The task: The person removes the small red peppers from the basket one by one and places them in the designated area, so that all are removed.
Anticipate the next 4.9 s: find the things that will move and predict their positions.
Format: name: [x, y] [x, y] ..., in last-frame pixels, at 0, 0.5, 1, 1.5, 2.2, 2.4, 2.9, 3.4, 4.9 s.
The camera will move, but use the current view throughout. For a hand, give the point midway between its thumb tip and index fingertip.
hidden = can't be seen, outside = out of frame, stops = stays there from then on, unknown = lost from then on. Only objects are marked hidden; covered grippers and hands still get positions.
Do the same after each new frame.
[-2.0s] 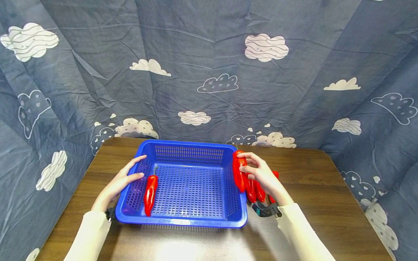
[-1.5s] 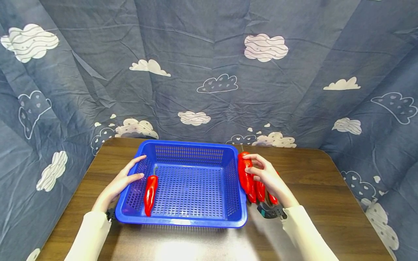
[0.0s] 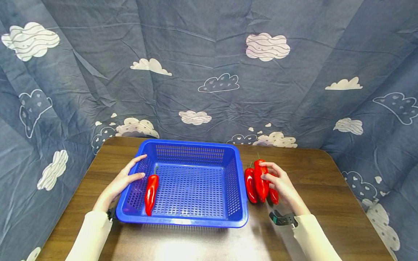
red pepper: [261, 179] [266, 180] [273, 182] [277, 183] [283, 186] stops
right hand: [266, 169] [271, 170] [278, 171] [283, 172] [287, 176] [289, 177] [290, 179] [288, 180] [293, 171]

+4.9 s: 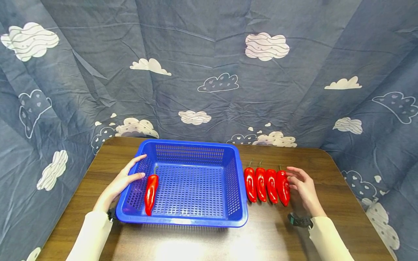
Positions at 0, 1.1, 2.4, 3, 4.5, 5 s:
right hand: [293, 170] [275, 163] [245, 156] [228, 161] [200, 169] [194, 170]

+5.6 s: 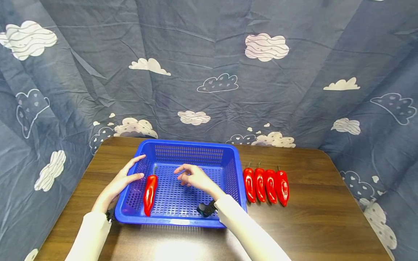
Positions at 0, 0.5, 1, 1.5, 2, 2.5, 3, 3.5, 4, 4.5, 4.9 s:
red pepper: [150, 194] [150, 194] [150, 194] [150, 194] [150, 194] [150, 194] [156, 192] [163, 189] [166, 185] [170, 182] [173, 180]
right hand: [184, 175] [175, 179] [169, 184] [163, 189] [159, 190] [159, 190] [163, 185] [167, 183] [169, 180] [174, 177] [177, 174]

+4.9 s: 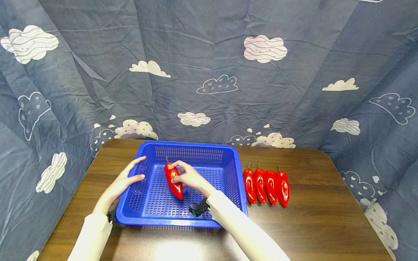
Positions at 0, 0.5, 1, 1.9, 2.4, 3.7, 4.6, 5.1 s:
red pepper: [174, 181] [177, 179] [181, 178] [192, 176] [200, 175] [222, 173] [236, 173] [243, 174]
right hand: [177, 175] [180, 173] [185, 172] [196, 169] [205, 167] [226, 165] [241, 164] [249, 166]

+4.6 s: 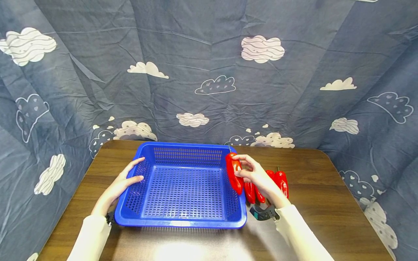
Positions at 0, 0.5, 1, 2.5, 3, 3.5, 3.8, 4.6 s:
red pepper: [234, 173] [242, 174] [249, 175] [268, 182] [274, 183] [280, 184] [283, 185] [292, 187]
right hand: [240, 164] [248, 166] [255, 165] [273, 173] [279, 174] [286, 174] [288, 174] [297, 177]

